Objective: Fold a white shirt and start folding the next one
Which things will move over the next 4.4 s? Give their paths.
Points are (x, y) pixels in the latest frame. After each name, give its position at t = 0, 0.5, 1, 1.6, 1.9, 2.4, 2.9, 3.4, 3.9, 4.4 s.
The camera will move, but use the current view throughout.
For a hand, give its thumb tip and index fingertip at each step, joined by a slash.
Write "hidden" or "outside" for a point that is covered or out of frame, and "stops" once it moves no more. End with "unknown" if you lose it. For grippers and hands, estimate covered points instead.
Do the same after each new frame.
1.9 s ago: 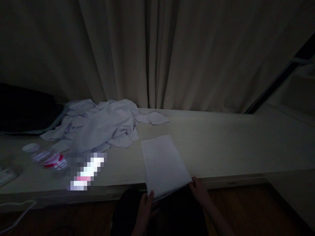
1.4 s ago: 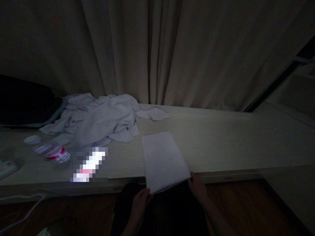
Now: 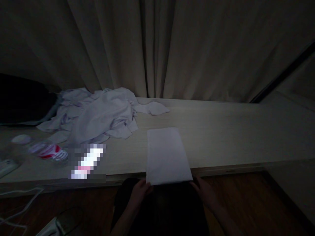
left hand: (151, 182)/(150, 180) (149, 178)/(152, 184) (150, 181)/(150, 182) (147, 181)/(147, 182) (145, 182)/(146, 182) (145, 180)/(146, 180) (145, 181)/(145, 181) (146, 181)/(146, 180) (147, 175)/(146, 175) (144, 177)/(146, 179)
right hand: (192, 182)/(192, 178) (190, 169)/(190, 180) (187, 172)/(187, 180) (188, 174)/(187, 181) (187, 174)/(186, 181) (191, 177)/(186, 180) (188, 185)/(188, 185) (191, 183)/(190, 183) (188, 184)/(191, 186) (191, 179)/(192, 181)

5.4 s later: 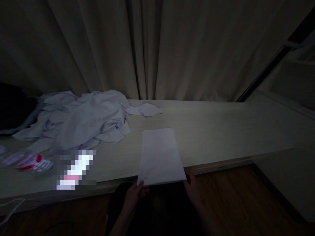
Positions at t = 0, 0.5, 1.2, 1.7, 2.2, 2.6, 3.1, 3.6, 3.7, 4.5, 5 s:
folded white shirt: (160, 156) (161, 155) (161, 155) (152, 157) (150, 157) (151, 158) (149, 157) (148, 156) (148, 156) (153, 157) (155, 156)
right hand: (184, 178)/(184, 174) (184, 176)/(186, 173) (184, 179)/(185, 174) (152, 167)/(152, 157) (139, 165)/(142, 166) (143, 163)/(147, 165) (145, 162)/(146, 159) (143, 167)/(147, 150) (143, 167)/(147, 150) (153, 157)/(156, 158) (156, 166)/(160, 170)

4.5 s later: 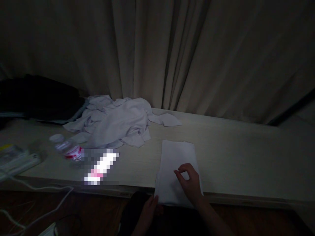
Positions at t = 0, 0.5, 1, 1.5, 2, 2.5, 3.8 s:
folded white shirt: (178, 172) (181, 172) (180, 169) (179, 168) (180, 167) (181, 167) (183, 167)
left hand: (158, 196)/(160, 199) (159, 195)/(161, 200) (160, 195)/(161, 201) (160, 194)/(161, 200) (160, 194)/(161, 199) (161, 194)/(162, 199) (145, 197)/(148, 195)
right hand: (177, 171)/(180, 173) (182, 183)/(187, 190) (184, 186)/(188, 196) (185, 181)/(190, 187) (184, 184)/(189, 185) (216, 186)/(182, 174) (216, 196)/(201, 196)

